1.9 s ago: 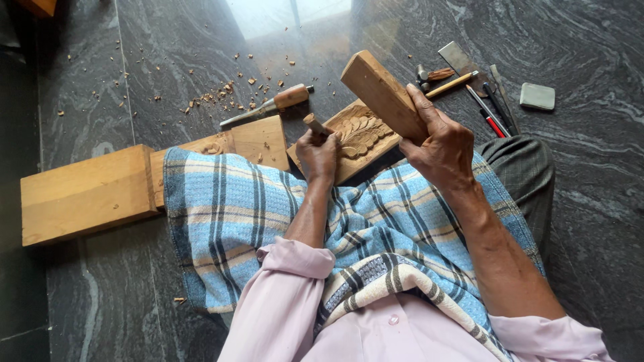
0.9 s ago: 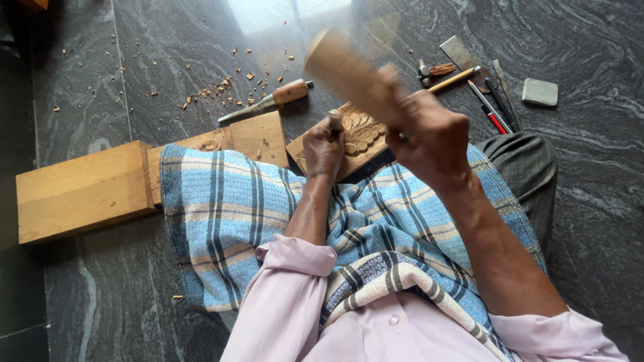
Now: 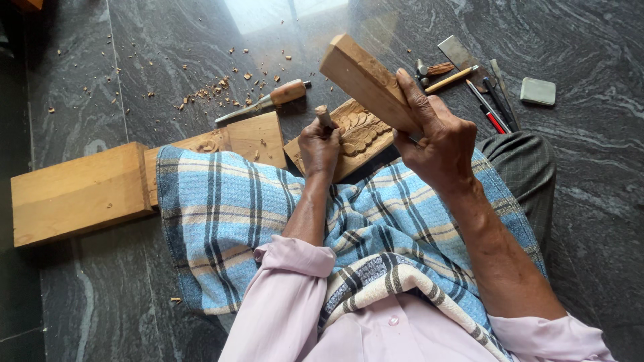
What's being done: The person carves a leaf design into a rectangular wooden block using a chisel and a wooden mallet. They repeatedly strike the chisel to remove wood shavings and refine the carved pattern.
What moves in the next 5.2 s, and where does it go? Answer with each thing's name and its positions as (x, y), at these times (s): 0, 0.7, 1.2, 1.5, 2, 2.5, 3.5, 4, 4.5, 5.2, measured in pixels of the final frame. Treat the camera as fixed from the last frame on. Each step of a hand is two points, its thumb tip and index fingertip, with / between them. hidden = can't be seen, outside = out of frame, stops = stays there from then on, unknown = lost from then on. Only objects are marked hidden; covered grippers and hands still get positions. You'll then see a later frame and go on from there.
wooden block mallet: (372, 84) (359, 91) (373, 84) (373, 85) (347, 80) (346, 85) (372, 73) (340, 84) (376, 68) (371, 69)
slim carving chisel: (325, 119) (328, 121) (321, 116) (322, 116) (329, 114) (337, 115) (324, 112) (338, 114) (322, 110) (331, 111)
right hand: (401, 124)/(403, 75) (393, 112)/(385, 72) (406, 119)/(401, 71) (401, 118)/(401, 73) (384, 111)/(378, 66) (383, 107)/(363, 71) (406, 108)/(403, 58) (380, 96)/(357, 65) (410, 105)/(407, 56) (402, 101)/(404, 56)

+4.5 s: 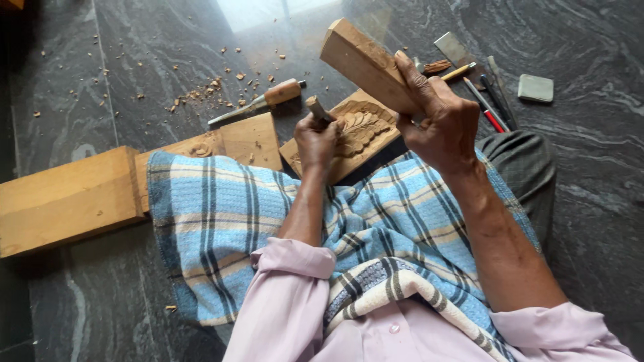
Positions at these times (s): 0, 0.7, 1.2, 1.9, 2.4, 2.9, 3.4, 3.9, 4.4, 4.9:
wooden block mallet: (371, 68) (367, 69) (346, 90) (378, 69) (355, 86) (381, 71) (380, 71) (376, 67) (344, 78) (380, 80)
slim carving chisel: (318, 111) (327, 112) (341, 116) (325, 111) (343, 113) (313, 108) (321, 110) (324, 108) (336, 113) (322, 109)
right hand: (407, 105)/(403, 56) (399, 102)/(400, 55) (385, 103)/(362, 75) (406, 105)/(410, 54) (395, 111)/(376, 69) (413, 108)/(410, 56) (414, 106)/(412, 55) (406, 104)/(408, 54) (383, 101)/(367, 58) (414, 114)/(407, 64)

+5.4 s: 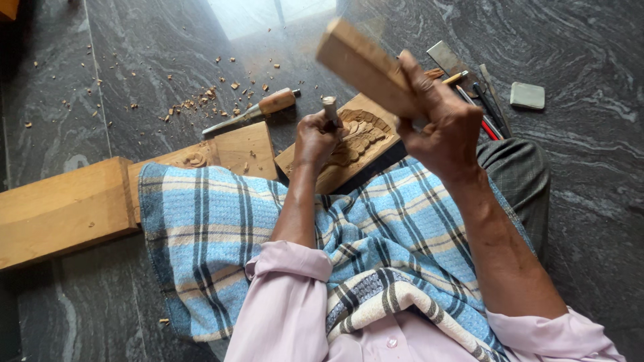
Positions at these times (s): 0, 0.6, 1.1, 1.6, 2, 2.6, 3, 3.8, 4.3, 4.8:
wooden block mallet: (370, 70) (371, 91) (377, 84) (375, 76) (364, 74) (403, 66) (406, 66) (380, 86) (395, 75) (391, 78)
slim carving chisel: (332, 113) (340, 115) (324, 109) (332, 109) (346, 117) (327, 112) (333, 110) (341, 110) (332, 108) (334, 108)
right hand: (400, 102)/(410, 55) (402, 116)/(396, 70) (410, 115)/(405, 68) (404, 111)/(411, 62) (393, 107)/(397, 57) (424, 110)/(438, 54) (424, 109)/(441, 52) (406, 112)/(407, 63) (422, 114)/(427, 58) (416, 116)/(423, 63)

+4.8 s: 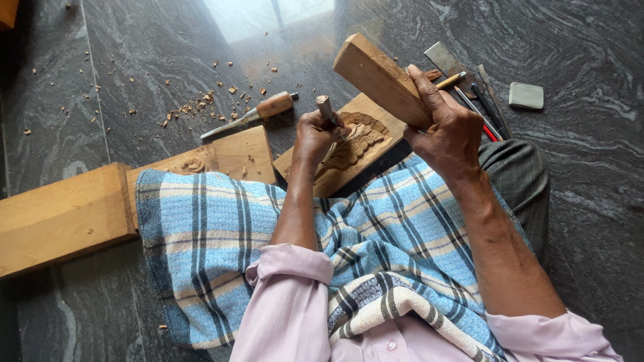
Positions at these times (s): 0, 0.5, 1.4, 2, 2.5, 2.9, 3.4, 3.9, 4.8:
wooden block mallet: (382, 81) (379, 82) (382, 77) (388, 74) (364, 92) (394, 74) (393, 73) (398, 60) (409, 67)
slim carving chisel: (327, 112) (329, 111) (324, 109) (333, 110) (348, 119) (328, 108) (332, 111) (344, 113) (334, 109)
right hand: (408, 119)/(414, 67) (407, 119)/(410, 67) (413, 117)/(413, 63) (413, 111)/(418, 59) (400, 108)/(391, 70) (422, 106)/(428, 56) (421, 108)/(425, 56) (425, 96)/(440, 48) (430, 105)/(445, 52)

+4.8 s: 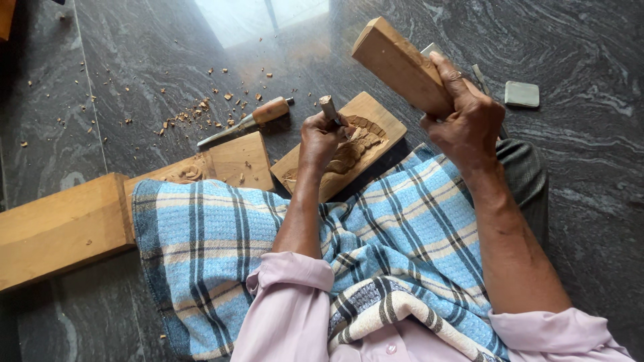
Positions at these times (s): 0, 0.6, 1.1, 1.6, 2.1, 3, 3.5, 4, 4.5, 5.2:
wooden block mallet: (404, 68) (398, 68) (377, 87) (407, 68) (401, 69) (371, 98) (416, 63) (409, 65) (378, 97) (427, 58)
slim carving chisel: (330, 112) (341, 113) (354, 117) (333, 109) (338, 109) (355, 121) (331, 111) (347, 114) (360, 121) (340, 113)
left hand: (349, 125)/(348, 124) (353, 127)/(354, 124) (356, 128)/(356, 126) (353, 122)/(351, 121) (357, 125)/(352, 124) (358, 129)/(359, 124) (350, 123)/(352, 120) (357, 126)/(357, 125) (361, 128)/(362, 128) (357, 125)/(359, 122)
right hand: (425, 106)/(438, 53) (425, 104)/(433, 53) (405, 108)/(406, 66) (431, 107)/(442, 52) (425, 109)/(434, 55) (415, 111)/(399, 76) (438, 106)/(453, 49) (432, 105)/(446, 52) (417, 110)/(410, 73) (445, 97)/(466, 44)

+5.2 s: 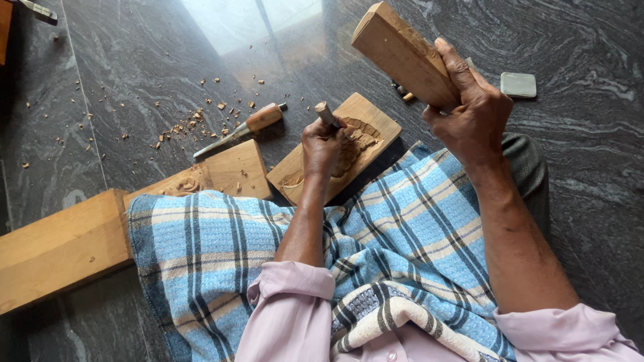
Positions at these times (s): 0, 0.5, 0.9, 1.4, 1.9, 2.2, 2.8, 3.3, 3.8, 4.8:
wooden block mallet: (406, 57) (368, 84) (381, 79) (399, 61) (396, 62) (391, 65) (389, 66) (364, 85) (395, 65) (372, 81)
slim carving chisel: (327, 117) (347, 119) (338, 117) (330, 113) (333, 113) (334, 114) (336, 114) (349, 118) (330, 113) (351, 114)
right hand: (429, 95)/(442, 42) (404, 102)/(399, 63) (413, 97)/(413, 54) (424, 97)/(434, 46) (419, 98)/(430, 47) (418, 100)/(426, 48) (417, 101)/(422, 51) (403, 108)/(394, 64) (423, 99)/(432, 49) (401, 104)/(402, 61)

